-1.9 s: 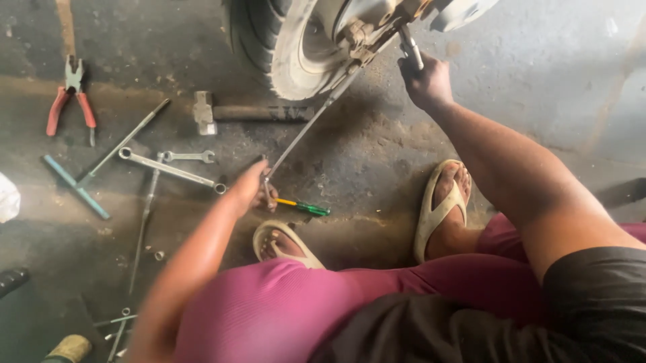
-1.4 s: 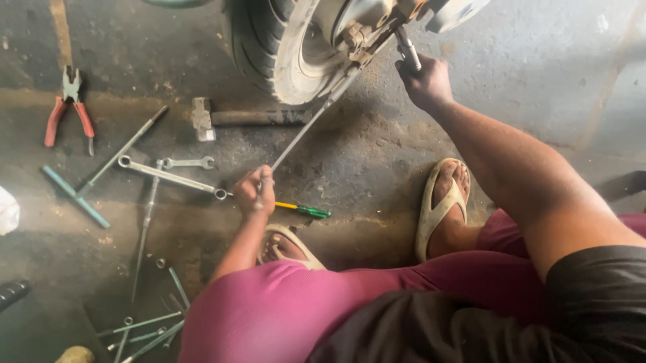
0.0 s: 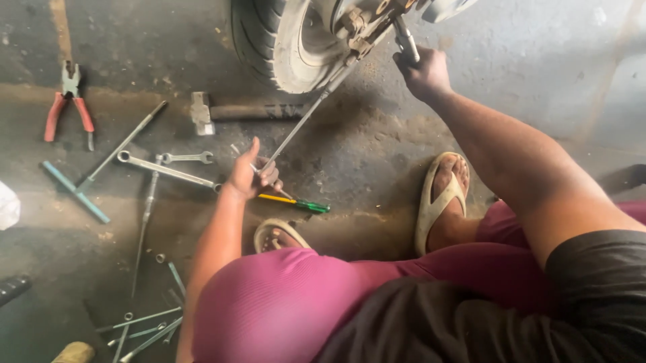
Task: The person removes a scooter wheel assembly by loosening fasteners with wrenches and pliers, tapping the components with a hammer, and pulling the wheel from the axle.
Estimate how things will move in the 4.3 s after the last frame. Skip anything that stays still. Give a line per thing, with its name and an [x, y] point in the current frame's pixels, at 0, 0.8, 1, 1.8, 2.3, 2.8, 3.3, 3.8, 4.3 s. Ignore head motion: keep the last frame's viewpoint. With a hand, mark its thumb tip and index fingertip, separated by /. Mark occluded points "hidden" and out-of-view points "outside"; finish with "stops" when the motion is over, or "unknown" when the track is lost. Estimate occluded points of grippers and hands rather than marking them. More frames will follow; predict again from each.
silver locking pliers: [406, 40] [408, 35] [408, 37] [410, 37] [407, 39] [410, 37] [408, 37] [409, 39] [414, 53]
left hand: [250, 136]/[261, 172] [270, 161]/[260, 163] [249, 134]/[265, 172] [266, 157]/[261, 163] [269, 177]/[244, 157] [250, 146]/[255, 158] [286, 179]/[253, 157] [249, 143]/[261, 174] [261, 157]/[273, 158]
right hand: [396, 55]/[403, 57] [398, 54]/[406, 59] [398, 53]/[404, 54] [400, 53]/[406, 55] [399, 54]/[405, 60] [401, 52]/[407, 54] [397, 53]/[402, 58] [400, 61]/[406, 62] [405, 81]/[417, 72]

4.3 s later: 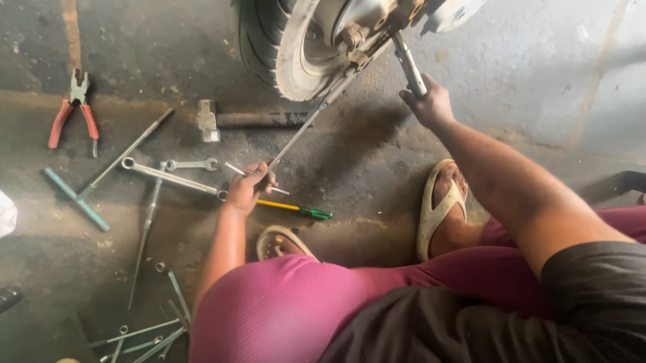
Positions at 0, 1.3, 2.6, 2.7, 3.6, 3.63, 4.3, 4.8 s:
long steel T-handle socket wrench: [302, 129] [286, 129] [293, 123] [295, 124] [293, 125] [294, 126] [295, 126] [290, 123]
left hand: [262, 164]/[273, 166] [226, 153]/[249, 160] [257, 170]/[254, 150] [256, 169]/[254, 150] [261, 170]/[252, 158] [260, 170]/[252, 158] [236, 174]/[239, 163] [226, 169]/[230, 161]
right hand: [401, 92]/[412, 84] [409, 95]/[420, 75] [428, 108]/[417, 105] [427, 110]/[420, 107] [415, 112]/[408, 106] [413, 112]/[407, 106] [390, 100]/[406, 117] [392, 99]/[407, 114]

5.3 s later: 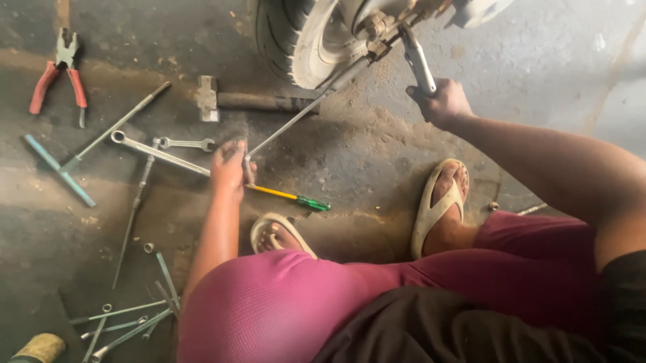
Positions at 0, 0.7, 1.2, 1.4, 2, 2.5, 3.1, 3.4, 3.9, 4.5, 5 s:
long steel T-handle socket wrench: [301, 113] [297, 110] [297, 107] [298, 106] [298, 106] [297, 102] [297, 102] [297, 101] [297, 99] [302, 95] [293, 93]
silver locking pliers: [418, 61] [414, 56] [414, 54] [415, 53] [414, 54] [416, 50] stops
left hand: [239, 144]/[234, 140] [242, 158]/[228, 141] [242, 151]/[233, 142] [236, 144]/[235, 140] [241, 153]/[231, 139] [241, 144]/[234, 137] [241, 136]/[234, 131] [242, 143]/[235, 132] [238, 140]/[227, 127] [238, 125]/[232, 129] [238, 137]/[232, 129]

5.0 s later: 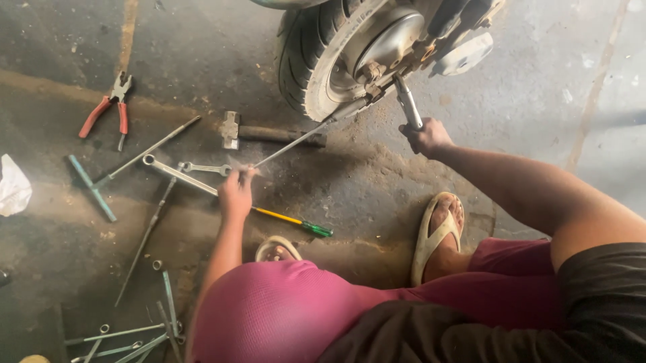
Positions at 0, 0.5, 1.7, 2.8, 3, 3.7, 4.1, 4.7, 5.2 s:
long steel T-handle socket wrench: [305, 136] [306, 137] [311, 138] [307, 137] [290, 146] [164, 267] stops
silver locking pliers: [407, 103] [412, 102] [416, 105] [411, 112] [399, 140] [242, 212] [242, 212] [236, 198] [187, 137]
small sledge hammer: [263, 134] [263, 134] [263, 134] [263, 134] [263, 134] [241, 148] [101, 141] stops
long double ring spanner: [189, 179] [189, 179] [189, 179] [189, 179] [189, 179] [189, 179] [189, 179] [181, 224] [145, 193]
short combination spanner: [208, 168] [208, 168] [208, 168] [208, 168] [208, 168] [208, 168] [244, 216] hidden hidden
yellow and green screwdriver: [297, 222] [297, 222] [297, 222] [297, 222] [297, 222] [297, 222] [297, 222] [219, 215] [202, 186]
left hand: [255, 171]/[250, 164] [254, 169]/[245, 157] [253, 161]/[250, 159] [260, 174]/[261, 165] [238, 180]/[243, 179] [135, 323]/[113, 336] [264, 234]/[262, 215] [176, 208]/[176, 200] [235, 161]/[223, 136]
right hand: [402, 128]/[413, 144] [403, 127]/[414, 145] [406, 129]/[415, 145] [403, 147]/[418, 166] [399, 173]/[414, 184] [295, 170]/[292, 148] [242, 196]/[235, 173] [261, 192]/[263, 177] [365, 178]/[365, 169]

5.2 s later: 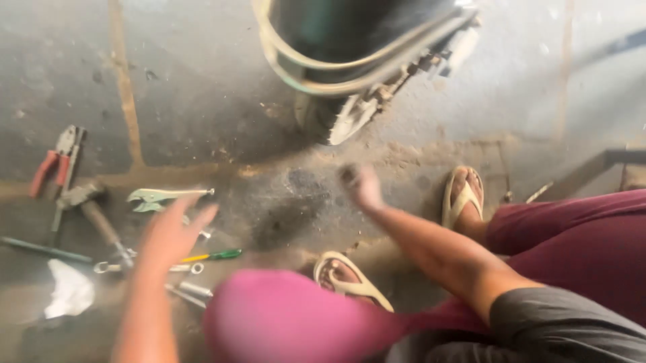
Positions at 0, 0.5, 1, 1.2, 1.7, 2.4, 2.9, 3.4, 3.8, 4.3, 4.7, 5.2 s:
scooter wheel with brake drum: [343, 111] [338, 82] [342, 89] [343, 90] [341, 90] [346, 85] [328, 96] [335, 108] [325, 91] [351, 67] [359, 64] [314, 89]
dark green scooter: [353, 35] [353, 35] [353, 35] [353, 35] [353, 35] [353, 35] [353, 35] outside outside outside [314, 1] [314, 1]
left hand: [213, 210]/[195, 190] [337, 100]/[314, 71] [339, 98]/[322, 71] [344, 92]/[323, 65] [341, 86]/[327, 66] [341, 68]/[330, 58] [272, 41]/[277, 27] [269, 3]/outside [248, 12]/[267, 6] [237, 21]/[258, 17] [318, 72]/[327, 78] [383, 72]/[371, 65]
right hand: [340, 176]/[338, 168] [354, 105]/[366, 89] [350, 110]/[360, 98] [346, 107]/[356, 99] [347, 108]/[354, 97] [343, 106]/[356, 96] [344, 107]/[356, 97] [343, 104]/[353, 101] [337, 107]/[349, 98] [388, 81]/[382, 80] [390, 74]/[382, 72] [380, 89]/[378, 77]

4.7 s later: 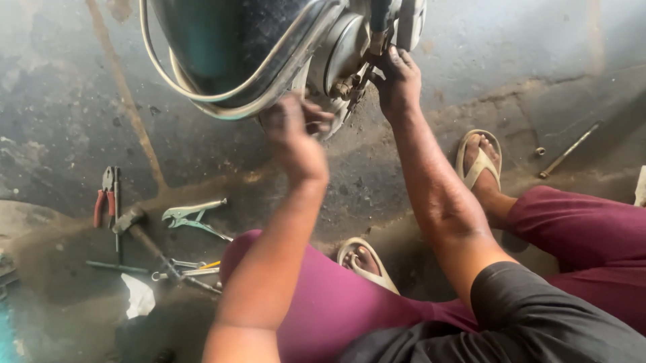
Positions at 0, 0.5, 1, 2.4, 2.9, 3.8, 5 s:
scooter wheel with brake drum: [328, 81] [305, 89] [305, 61] [362, 51] [342, 76] [327, 77] [338, 76]
small metal spacer: hidden [373, 116] hidden [561, 67] hidden hidden hidden
left hand: [285, 100]/[302, 96] [383, 48]/[370, 39] [363, 47]/[353, 41] [383, 44]/[375, 35] [405, 35]/[404, 20] [391, 42]/[389, 38] [395, 22]/[407, 38]
right hand: [393, 48]/[384, 45] [386, 65]/[382, 49] [412, 123]/[416, 115] [565, 67]/[571, 66] [436, 47]/[428, 44] [369, 76]/[366, 71] [391, 25]/[387, 17]

